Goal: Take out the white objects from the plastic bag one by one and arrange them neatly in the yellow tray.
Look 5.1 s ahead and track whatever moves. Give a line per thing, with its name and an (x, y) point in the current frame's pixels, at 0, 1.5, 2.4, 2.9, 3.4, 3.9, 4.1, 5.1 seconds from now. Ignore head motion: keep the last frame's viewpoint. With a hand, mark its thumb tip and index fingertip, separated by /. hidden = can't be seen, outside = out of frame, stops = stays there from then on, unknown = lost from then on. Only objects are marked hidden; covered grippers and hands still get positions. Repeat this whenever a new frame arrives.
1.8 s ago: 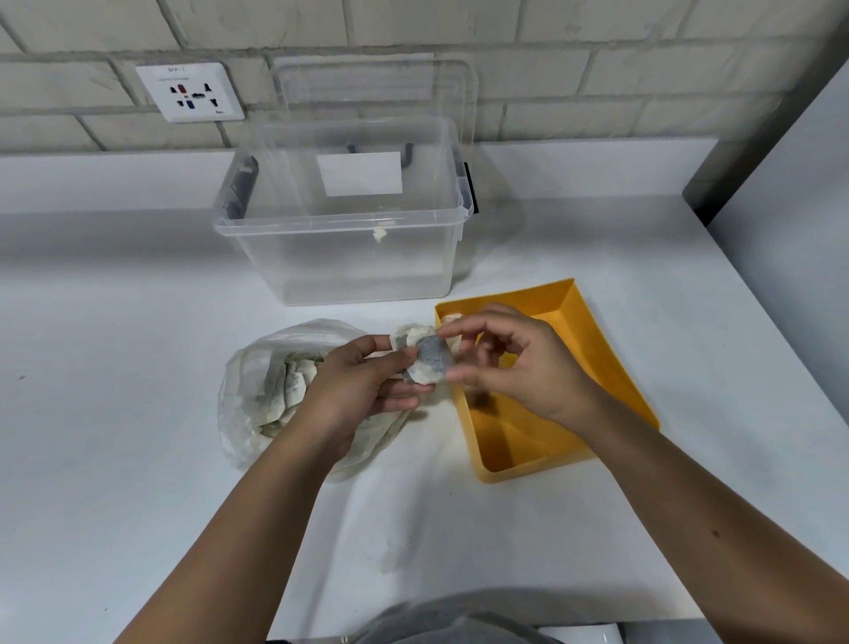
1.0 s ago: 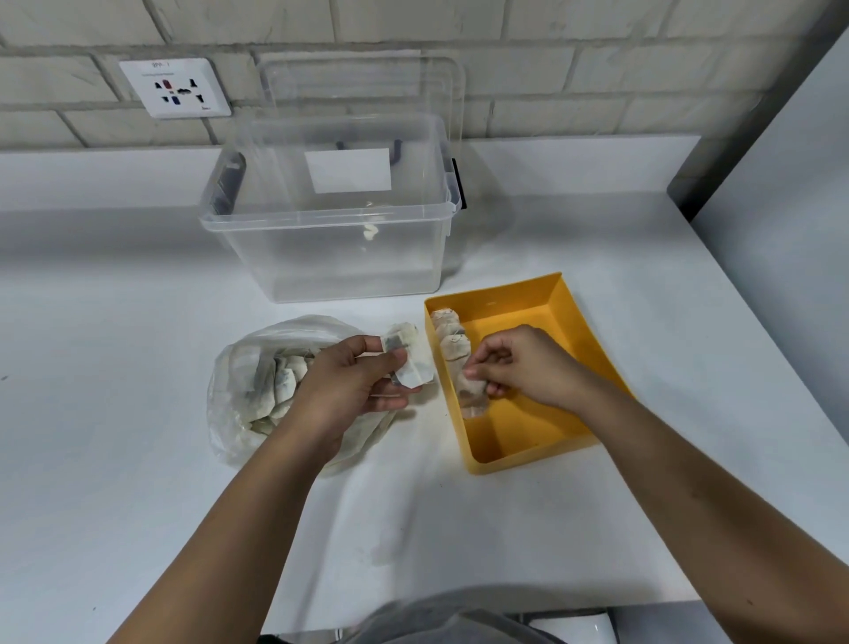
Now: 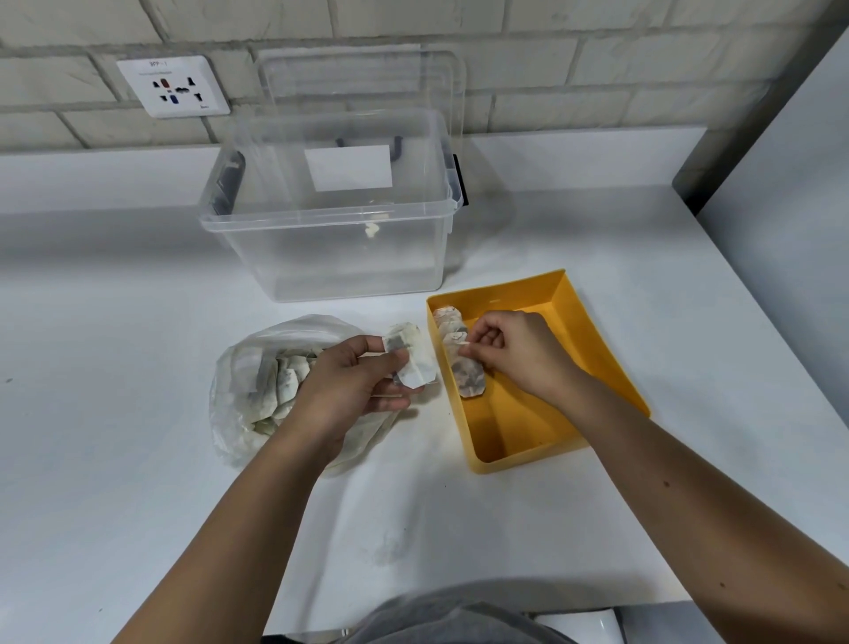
white tea bag: (413, 356) (415, 357) (481, 378) (468, 387) (460, 387) stops
left hand: (406, 355)/(403, 356) (409, 351)/(410, 357) (403, 345)/(416, 342) (426, 364)/(432, 366) (271, 322)/(284, 315) (310, 421)/(307, 406) (306, 412)/(300, 411) (312, 394)/(308, 371)
right hand: (460, 351)/(467, 344) (468, 377)/(478, 368) (482, 376)/(491, 374) (466, 385)/(481, 378) (434, 336)/(445, 322) (342, 402)/(326, 401) (345, 392)/(334, 399) (367, 352)/(350, 324)

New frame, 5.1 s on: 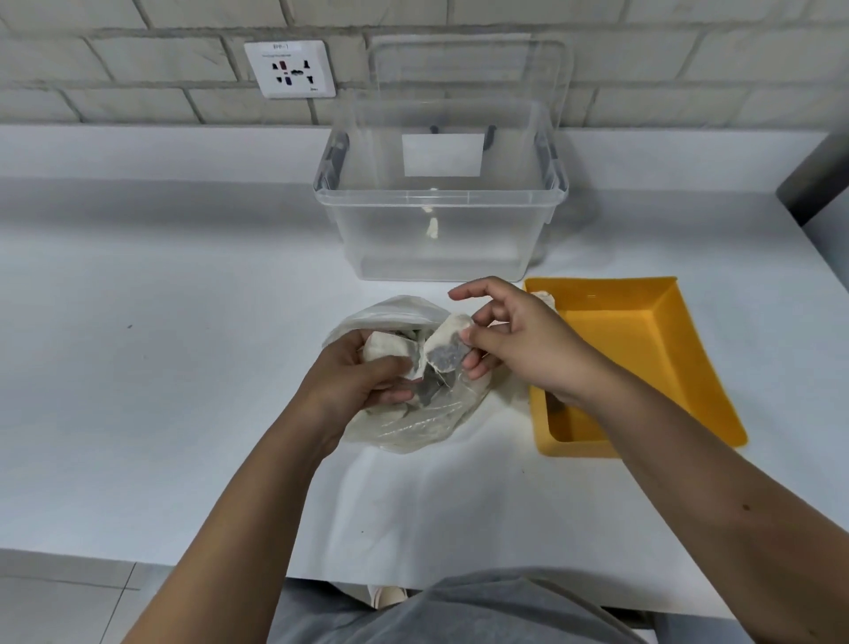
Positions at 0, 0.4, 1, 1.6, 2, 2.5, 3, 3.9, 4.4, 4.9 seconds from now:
white tea bag: (387, 352) (401, 363) (409, 359) (398, 341) (409, 328) (425, 330) (395, 318) (408, 318) (453, 320) (495, 318)
white tea bag: (447, 344) (473, 341) (417, 352) (407, 344) (417, 331) (432, 334) (409, 343) (434, 347) (478, 363) (511, 353)
white tea bag: hidden hidden hidden hidden hidden (464, 296) (417, 321) (428, 326) (469, 327) (511, 328)
white tea bag: hidden hidden hidden hidden hidden hidden hidden (473, 307) (498, 318) (579, 377)
left hand: (409, 365)/(402, 344) (419, 353)/(412, 355) (412, 341)/(425, 355) (403, 341)/(408, 344) (407, 331)/(414, 320) (424, 333)/(433, 337) (409, 329)/(407, 311) (423, 331)/(427, 318) (487, 340)/(475, 315) (519, 342)/(512, 324)
right hand: (467, 330)/(453, 302) (475, 329)/(480, 330) (425, 345)/(438, 346) (443, 368)/(427, 345) (456, 352)/(454, 348) (468, 301)/(473, 290) (459, 338)/(437, 319) (479, 323)/(498, 323) (499, 328)/(506, 306) (573, 376)/(572, 356)

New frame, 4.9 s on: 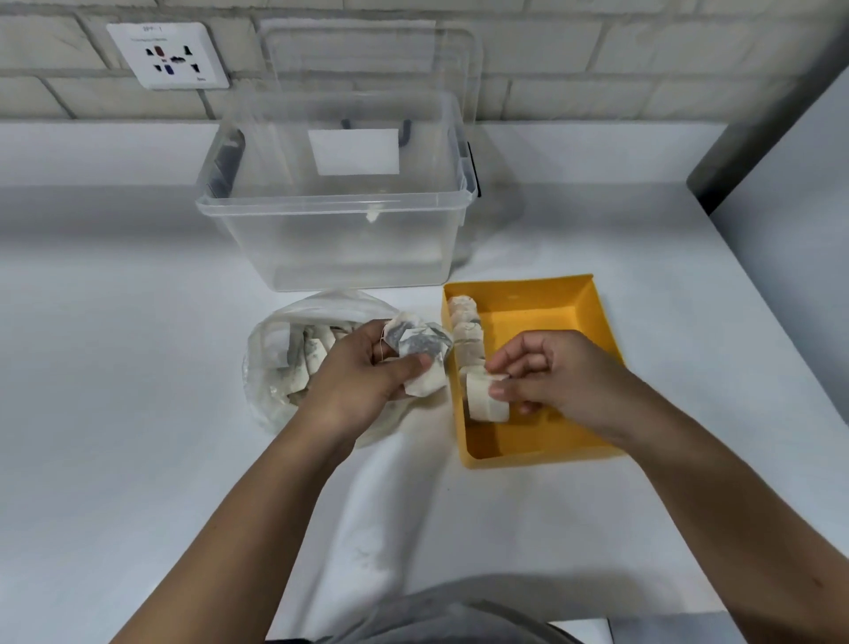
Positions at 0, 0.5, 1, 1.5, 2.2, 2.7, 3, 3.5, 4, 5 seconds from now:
white tea bag: (406, 333) (407, 341) (421, 345) (417, 349) (419, 349) (434, 358) (440, 359) (436, 357) (441, 371) (472, 377)
white tea bag: (424, 369) (425, 378) (436, 385) (432, 376) (428, 378) (445, 391) (452, 392) (453, 385) (500, 380) (485, 418)
white tea bag: (423, 343) (427, 351) (454, 359) (498, 396) (482, 414) (479, 396) (483, 383) (482, 397) (482, 397) hidden
white tea bag: (487, 396) (482, 407) (483, 415) (483, 415) hidden hidden hidden hidden hidden hidden
left hand: (431, 358)/(425, 338) (427, 368)/(425, 347) (438, 372)/(440, 355) (431, 366)/(433, 350) (423, 369)/(414, 347) (441, 381)/(441, 364) (447, 384)/(446, 365) (448, 376)/(444, 361) (426, 361)/(434, 366) (459, 363)/(453, 367)
right hand: (488, 390)/(487, 368) (477, 403)/(483, 381) (476, 342)/(469, 342) (509, 385)/(514, 378) (479, 434)/(484, 401) (477, 401)/(480, 382) (476, 390)/(483, 365) (457, 369)/(462, 352) (511, 370)/(522, 362) (465, 367)/(471, 365)

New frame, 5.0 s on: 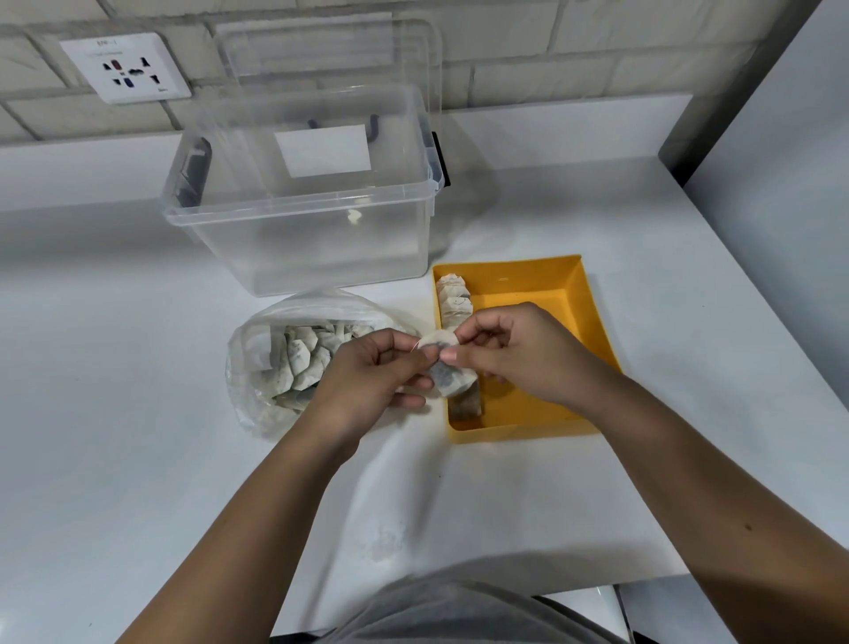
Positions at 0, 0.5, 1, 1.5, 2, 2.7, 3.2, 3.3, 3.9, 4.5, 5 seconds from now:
white tea bag: (447, 363) (472, 396) (454, 408) stops
white tea bag: hidden hidden hidden (352, 374) (328, 364) (309, 338) (317, 357) (319, 366) hidden hidden hidden
white tea bag: hidden hidden hidden hidden (356, 344) (350, 349) (340, 349) (329, 346) (301, 348) (310, 349) hidden
white tea bag: hidden hidden hidden hidden hidden hidden hidden hidden (341, 359) (318, 328) (287, 332)
left hand: (436, 351)/(432, 355) (410, 359)/(412, 362) (312, 331)/(318, 334) (343, 375)/(340, 360) (328, 371)/(310, 371) (293, 328)/(306, 332) (328, 335)/(336, 344) (322, 346)/(319, 343) (284, 334)/(284, 333) (290, 319)/(310, 328) (283, 329)/(279, 321)
right hand: (442, 354)/(449, 352) (474, 403)/(482, 388) (438, 345)/(463, 335) (364, 345)/(363, 346) (352, 337)/(360, 328) (359, 331)/(363, 332) (326, 322)/(323, 315) (322, 318)/(318, 311) (346, 341)/(352, 342) (331, 329)/(344, 328) (326, 387)/(318, 370)

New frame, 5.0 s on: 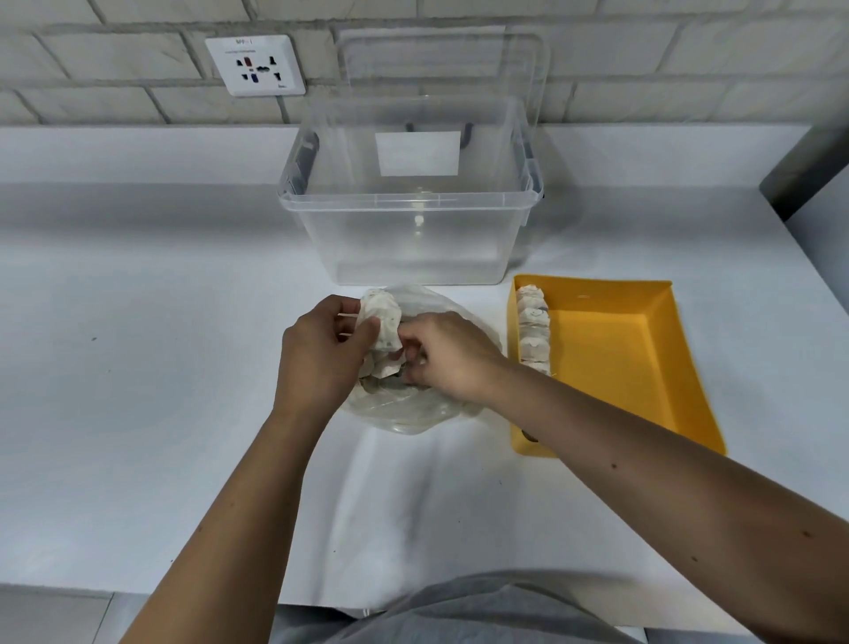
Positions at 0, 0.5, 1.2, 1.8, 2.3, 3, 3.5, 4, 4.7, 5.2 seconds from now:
white tea bag: hidden hidden hidden hidden (498, 357) (490, 361) (507, 370) (569, 330) (555, 317) (562, 315)
white tea bag: (381, 320) (379, 316) (486, 351) (513, 357) (540, 345) (538, 409) (545, 416) stops
white tea bag: (394, 363) (417, 359) (549, 423) (546, 416) (546, 416) hidden hidden hidden hidden hidden
left hand: (373, 317)/(371, 310) (371, 316)/(370, 307) (473, 353)/(466, 343) (501, 360)/(495, 353) (514, 376)/(509, 356) (494, 373)/(489, 364) (508, 378)/(501, 381) (538, 366)/(535, 346) (531, 363)/(533, 352) (519, 340)/(523, 342)
right hand: (401, 378)/(395, 361) (426, 346)/(425, 344) (547, 412)/(554, 410) (533, 347)/(540, 351) (550, 342)/(547, 347) (535, 415)/(549, 411) (545, 358)/(554, 352) (593, 319)/(595, 317) (569, 303)/(573, 304) (578, 292)/(582, 287)

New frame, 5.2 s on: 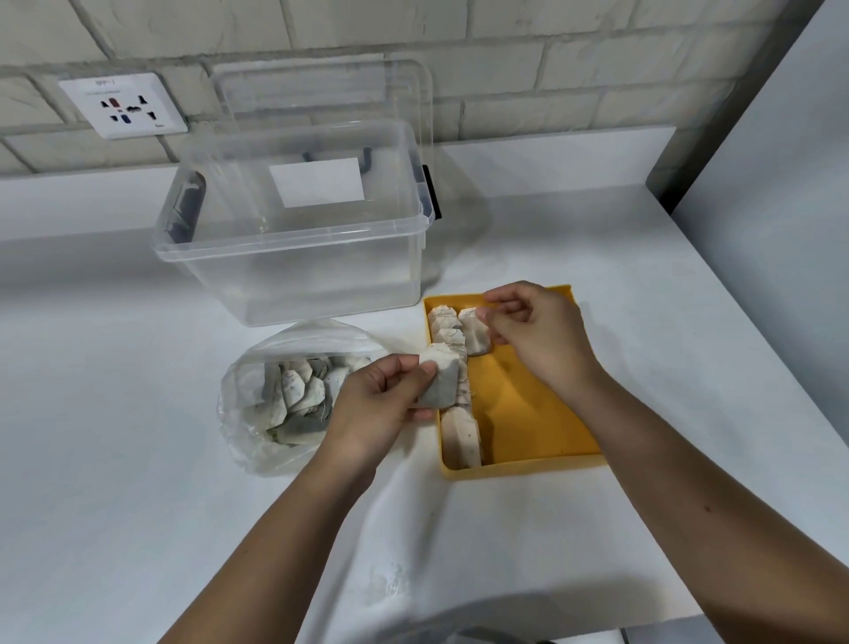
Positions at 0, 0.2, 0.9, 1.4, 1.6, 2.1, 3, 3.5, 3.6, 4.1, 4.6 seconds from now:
white tea bag: (439, 376) (451, 357) (479, 340) (467, 343) (460, 345) stops
white tea bag: hidden hidden hidden hidden hidden hidden (283, 375) (278, 378) (274, 372) (301, 395) (272, 379)
white tea bag: hidden hidden hidden hidden hidden hidden hidden hidden hidden (316, 385) (284, 380)
left hand: (428, 366)/(435, 366) (439, 346)/(448, 346) (410, 365)/(420, 364) (309, 344)/(316, 343) (311, 387)/(328, 377) (365, 388)/(348, 383) (284, 374)/(281, 390) (277, 370)/(267, 381) (269, 364)/(262, 374) (300, 365)/(315, 382) (256, 373)/(261, 373)
right hand: (482, 308)/(486, 302) (457, 350)/(458, 340) (479, 329)/(487, 330) (425, 325)/(432, 311) (350, 395)/(337, 384) (366, 389)/(356, 372) (328, 391)/(327, 394) (335, 415)/(336, 415) (335, 413)/(333, 411) (323, 370)/(309, 343) (329, 408)/(323, 382)

